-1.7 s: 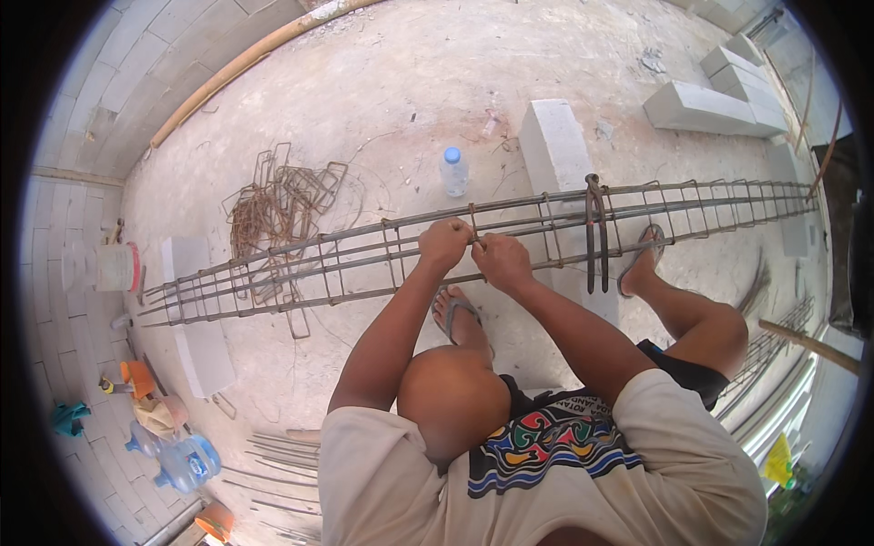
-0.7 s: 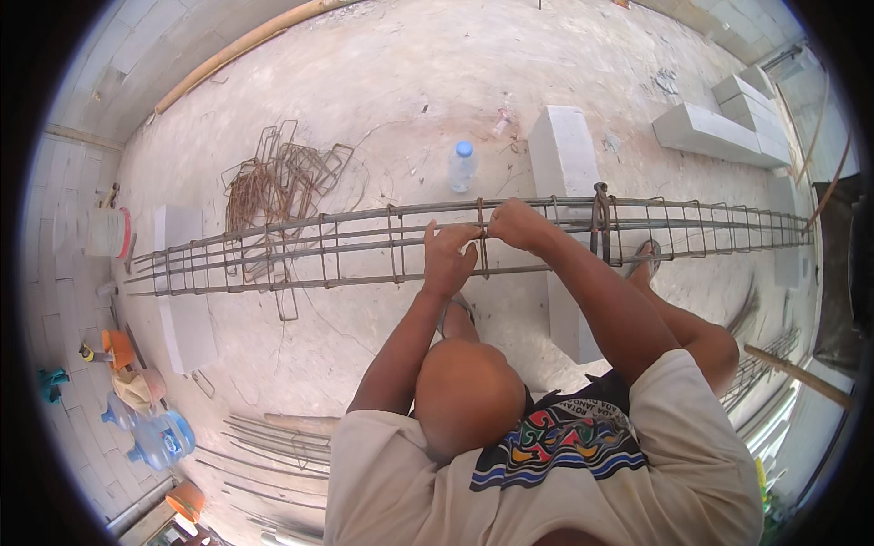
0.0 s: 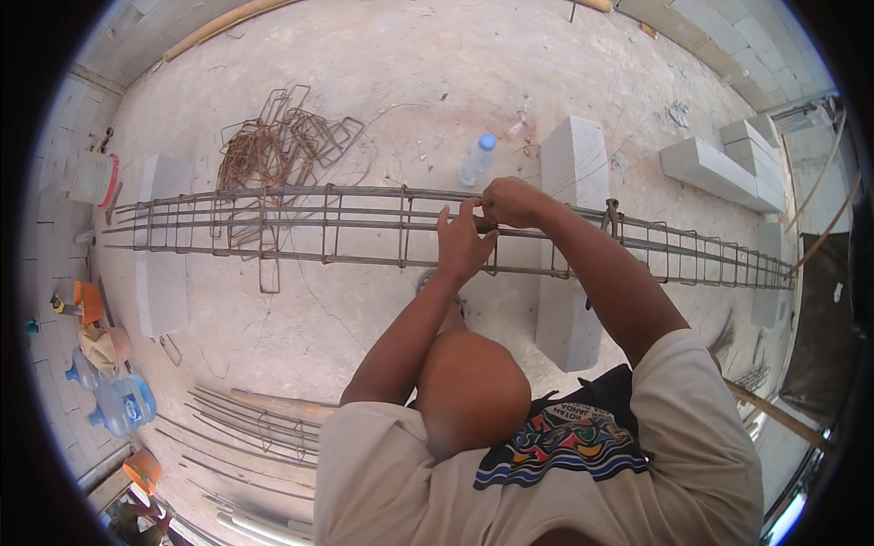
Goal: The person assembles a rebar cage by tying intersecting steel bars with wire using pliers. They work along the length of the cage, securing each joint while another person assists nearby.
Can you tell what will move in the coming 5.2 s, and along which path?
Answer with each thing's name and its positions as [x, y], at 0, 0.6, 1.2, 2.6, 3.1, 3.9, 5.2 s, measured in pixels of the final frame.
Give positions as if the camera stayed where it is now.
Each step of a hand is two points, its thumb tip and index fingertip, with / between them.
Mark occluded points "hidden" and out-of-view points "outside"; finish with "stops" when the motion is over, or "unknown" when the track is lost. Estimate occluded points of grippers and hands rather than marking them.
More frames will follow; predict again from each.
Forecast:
long dark steel tying pliers: [610, 228] [610, 228] [619, 251] [511, 222] [535, 211] [540, 214] [565, 223]
thin tie wire: [482, 207] [496, 238] [518, 253] [490, 227] hidden hidden hidden
left hand: [494, 234]/[483, 203] [494, 233]/[490, 222] [498, 238]/[491, 211] [507, 239]/[489, 204] [555, 227]/[542, 201] [560, 226]/[555, 204] [588, 233]/[570, 209]
right hand: [491, 211]/[495, 210] [500, 250]/[498, 258] [605, 252]/[610, 252] [544, 226]/[542, 209] [547, 238]/[542, 200] [566, 204]/[549, 183] [590, 245]/[596, 223]

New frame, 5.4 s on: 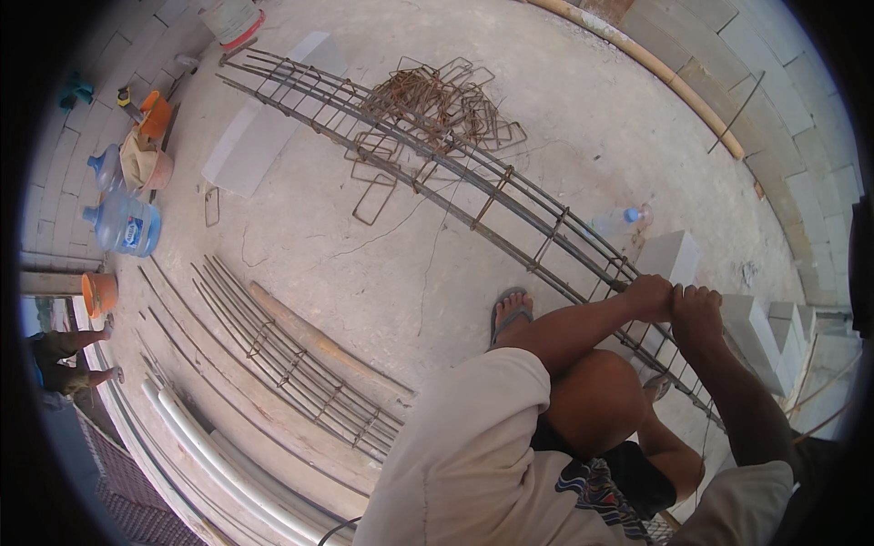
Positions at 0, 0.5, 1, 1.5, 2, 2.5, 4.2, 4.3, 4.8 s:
long dark steel tying pliers: [672, 299] [670, 296] [671, 310] [648, 312] [635, 309] [692, 258] [681, 369] stops
thin tie wire: hidden hidden hidden hidden hidden [738, 306] [744, 319] [748, 356] [722, 330]
left hand: [670, 315]/[661, 304] [658, 304]/[662, 289] [665, 320]/[668, 297] [650, 317]/[660, 296] [639, 311]/[664, 283] [752, 298]/[734, 278] [748, 243]/[745, 215] [741, 268]/[744, 247] [684, 284]/[672, 282]
right hand: [681, 316]/[685, 298] [680, 318]/[684, 298] [680, 334]/[685, 329] [660, 333]/[672, 341] [666, 344]/[668, 346] [725, 343]/[739, 311] [743, 372]/[739, 367] [739, 376]/[735, 369] [729, 371]/[727, 364]

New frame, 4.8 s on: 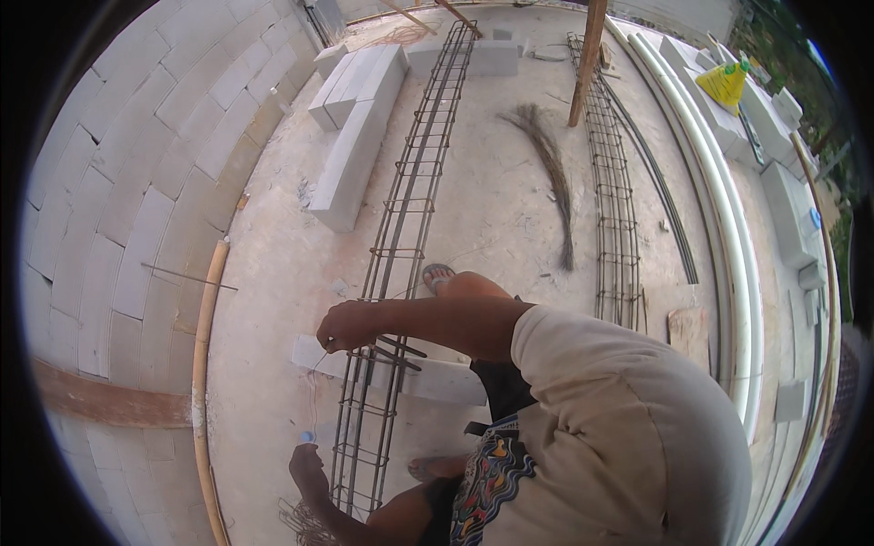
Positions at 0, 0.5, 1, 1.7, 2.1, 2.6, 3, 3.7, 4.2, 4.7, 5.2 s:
thin tie wire: [314, 379] [317, 419] [360, 419] [329, 466] [345, 435] [350, 439] [341, 448] stops
left hand: [309, 447]/[316, 449] [314, 440]/[323, 439] [353, 435]/[358, 439] [297, 493]/[300, 487] [328, 451]/[336, 457] [335, 436]/[343, 439] [326, 447]/[335, 445] [346, 458]/[341, 455] [346, 444]/[338, 447] [346, 443]/[336, 444] [344, 454]/[332, 453]
right hand: [335, 354]/[334, 350] [337, 423]/[336, 418] [397, 421]/[392, 416] [376, 432]/[381, 433] [369, 426]/[375, 424] [354, 437]/[364, 439] [349, 446]/[359, 448] [348, 446]/[354, 445] [353, 436]/[357, 433] [348, 441]/[358, 433] [355, 442]/[361, 431]

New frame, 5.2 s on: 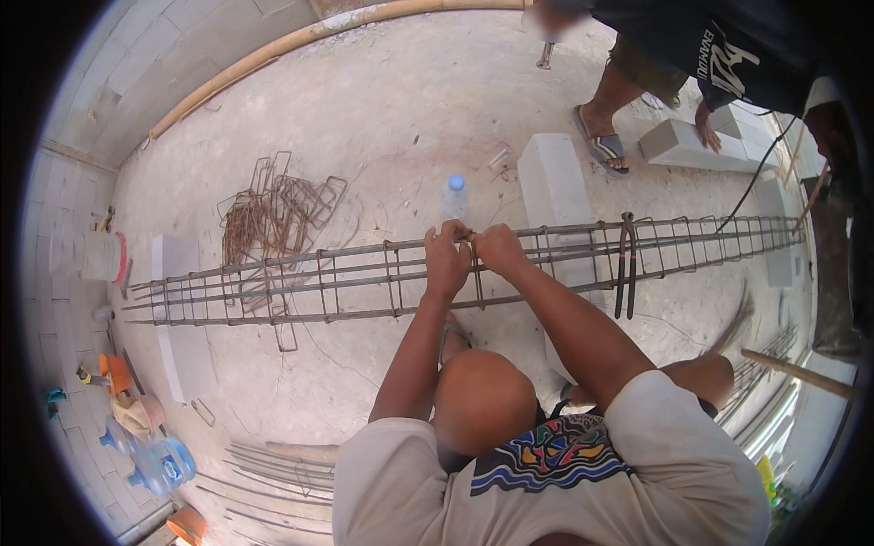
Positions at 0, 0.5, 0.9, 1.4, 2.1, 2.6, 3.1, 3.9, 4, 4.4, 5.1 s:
long dark steel tying pliers: [627, 261] [627, 261] [627, 261] [627, 261] [624, 255] [590, 275] [533, 220] [501, 195] [503, 196] [508, 207] [504, 209]
thin tie wire: [470, 236] [474, 228] [467, 211] [471, 231] [468, 237] [457, 233] [466, 237] [471, 233] [472, 233] hidden hidden
left hand: [465, 244]/[462, 228] [478, 240]/[464, 222] [480, 235]/[462, 212] [480, 240]/[470, 218] [464, 236]/[462, 235] [453, 232]/[448, 233] [457, 234]/[456, 233] [465, 224]/[464, 221] [472, 222]/[468, 211] [523, 218]/[515, 203] [521, 214]/[513, 196]
right hand: [471, 245]/[485, 247] [480, 224]/[488, 224] [478, 217]/[478, 215] [485, 246]/[485, 239] [609, 287]/[633, 261] [593, 308]/[591, 301] [537, 234]/[540, 212] [514, 206]/[521, 198] [511, 206]/[517, 199] [524, 213]/[513, 195] [527, 203]/[522, 194]

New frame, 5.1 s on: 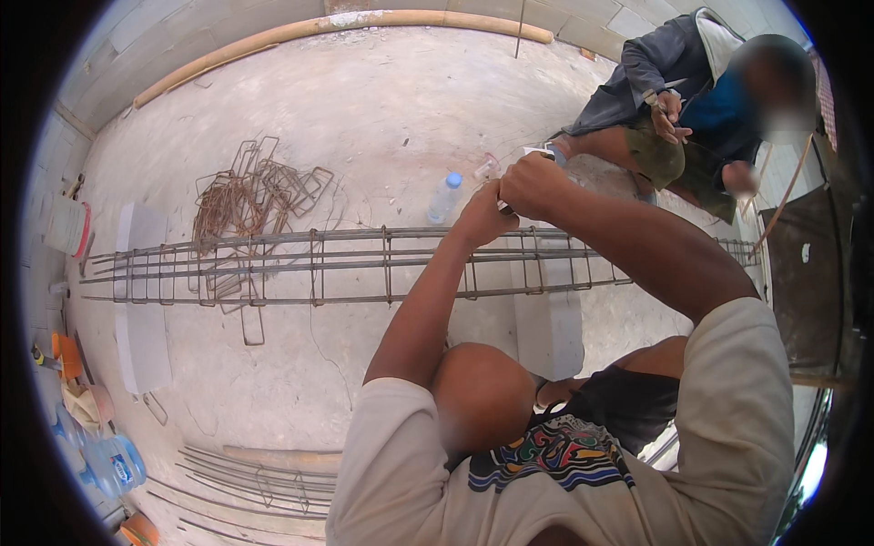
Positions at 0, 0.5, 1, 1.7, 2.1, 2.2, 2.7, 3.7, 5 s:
long dark steel tying pliers: [507, 203] [502, 185] hidden hidden hidden hidden hidden [501, 182] [531, 270]
left hand: [519, 211]/[511, 195] [517, 203]/[507, 204] [535, 201]/[516, 188] [522, 204]/[504, 175] [507, 173]/[505, 162] [502, 178]/[503, 167] [509, 205]/[500, 183] [507, 194]/[488, 177] [459, 259]/[451, 259]
right hand: [526, 201]/[520, 193] [512, 178]/[511, 166] [534, 202]/[522, 194] [515, 207]/[507, 191] [489, 201]/[489, 187] [483, 193]/[482, 179] [492, 199]/[493, 190] [485, 164]/[489, 159] [549, 296]/[556, 295]

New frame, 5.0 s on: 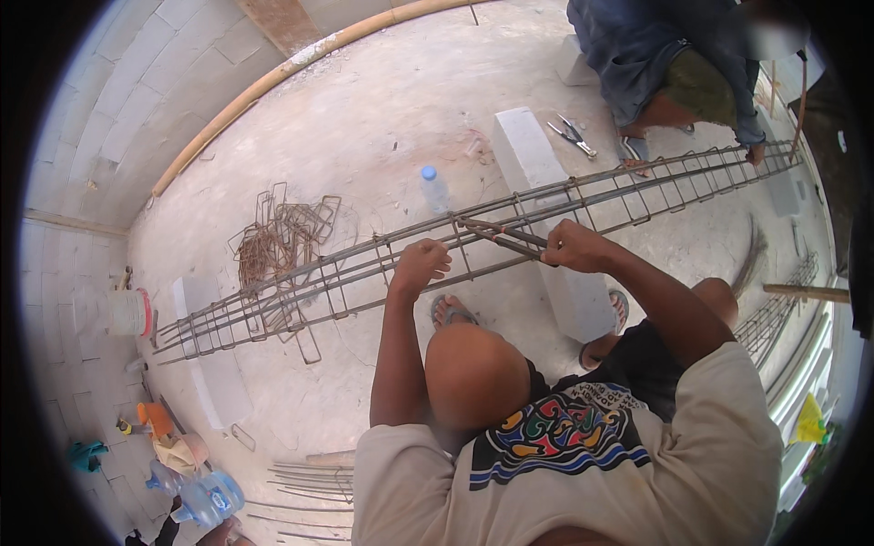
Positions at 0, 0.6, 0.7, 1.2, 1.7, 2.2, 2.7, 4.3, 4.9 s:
long dark steel tying pliers: [511, 239] [501, 236] [501, 238] [500, 260] [515, 204] [519, 215] [538, 215] [494, 202] [524, 233]
thin tie wire: [449, 250] [479, 235] [479, 238] [477, 253] [477, 235] [484, 226] [486, 227] [465, 224] [459, 235]
left hand: [447, 246]/[446, 247] [480, 222]/[480, 232] [474, 226]/[476, 234] [470, 238]/[474, 243] [476, 233]/[480, 236] [473, 222]/[475, 224] [484, 231]/[478, 232] [471, 237]/[471, 241] [457, 238]/[461, 242]
right hand: [543, 259]/[556, 255] [515, 265]/[525, 246] [519, 266]/[527, 260] [498, 283]/[506, 287] [518, 224]/[510, 207] [530, 232]/[521, 215] [551, 234]/[552, 231] [521, 207]/[518, 202] [526, 242]/[533, 238]

